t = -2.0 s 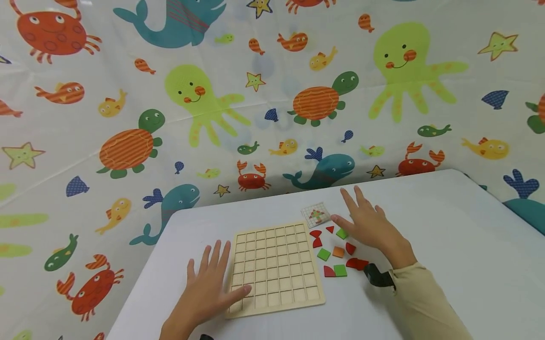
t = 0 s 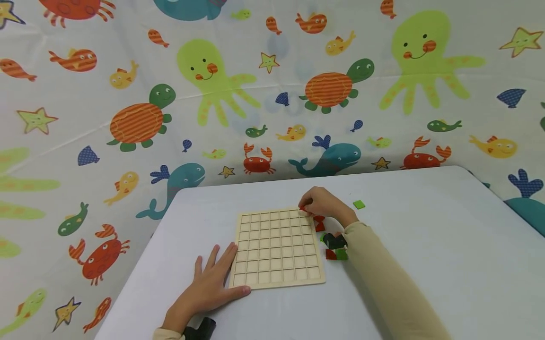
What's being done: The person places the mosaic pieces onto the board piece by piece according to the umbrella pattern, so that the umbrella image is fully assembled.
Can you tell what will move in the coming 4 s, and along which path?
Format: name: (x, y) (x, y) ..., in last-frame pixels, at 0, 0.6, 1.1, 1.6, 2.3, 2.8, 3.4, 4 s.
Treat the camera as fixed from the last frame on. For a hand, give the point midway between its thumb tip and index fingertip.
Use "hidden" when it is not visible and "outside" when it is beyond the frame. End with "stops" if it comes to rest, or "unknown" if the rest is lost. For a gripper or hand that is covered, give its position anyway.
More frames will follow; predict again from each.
red triangle mosaic piece: (302, 208) (277, 220) (275, 225) stops
right hand: (298, 209) (274, 219) (269, 224) (267, 225) (280, 214) (313, 196) (346, 195) (315, 213)

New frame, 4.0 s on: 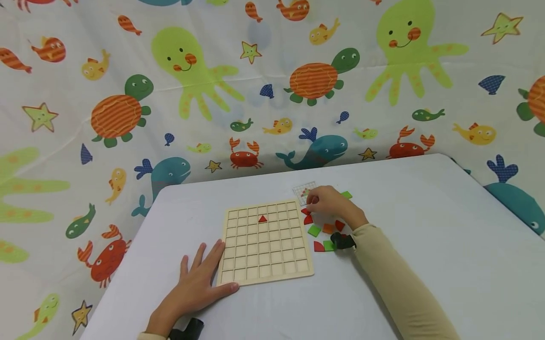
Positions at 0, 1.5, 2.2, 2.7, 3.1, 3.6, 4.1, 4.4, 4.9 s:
red quarter-circle mosaic piece: (307, 212) (263, 209) (252, 228) stops
right hand: (303, 207) (258, 208) (246, 226) (246, 229) (246, 219) (275, 190) (320, 176) (328, 183) (340, 197)

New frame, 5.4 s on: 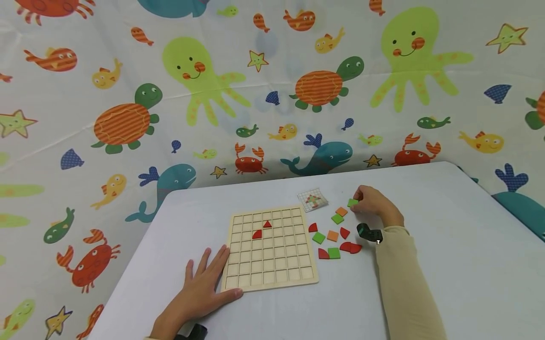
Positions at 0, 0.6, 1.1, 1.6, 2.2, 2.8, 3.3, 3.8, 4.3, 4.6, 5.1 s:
green square mosaic piece: (353, 202) (343, 197) (318, 196) (293, 204) (273, 222) (267, 230) stops
right hand: (350, 205) (340, 195) (316, 194) (290, 202) (268, 221) (262, 229) (263, 230) (261, 235) (261, 233) (264, 225) (300, 210)

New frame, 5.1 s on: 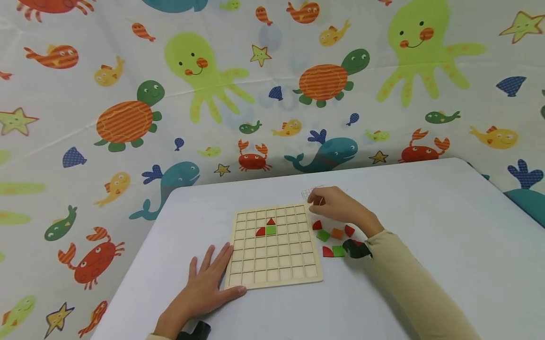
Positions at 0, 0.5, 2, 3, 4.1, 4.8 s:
red quarter-circle mosaic piece: (317, 226) (317, 226) (305, 212) (285, 210) (278, 229) (279, 229)
right hand: (304, 208) (311, 224) (300, 212) (283, 210) (277, 227) (275, 230)

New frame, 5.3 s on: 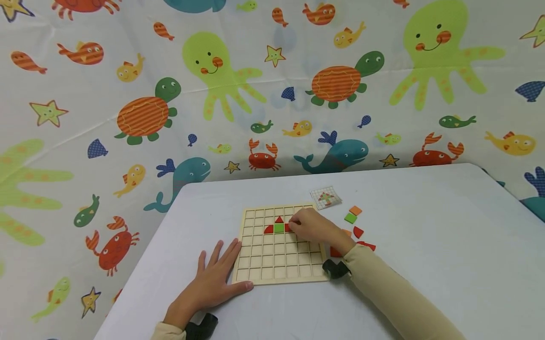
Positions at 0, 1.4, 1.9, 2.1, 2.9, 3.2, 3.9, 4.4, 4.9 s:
right hand: (287, 231) (334, 201) (342, 206) (343, 210) (352, 232) (351, 230) (352, 230) (352, 227) (356, 226)

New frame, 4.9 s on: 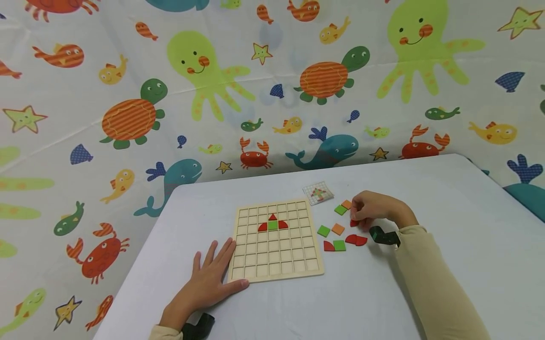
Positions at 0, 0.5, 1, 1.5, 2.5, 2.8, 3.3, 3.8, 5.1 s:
red quarter-circle mosaic piece: (354, 223) (335, 213) (301, 214) (270, 217) (248, 233) (250, 238) stops
right hand: (348, 220) (330, 211) (297, 212) (266, 216) (244, 231) (244, 235) (244, 238) (244, 230) (332, 205)

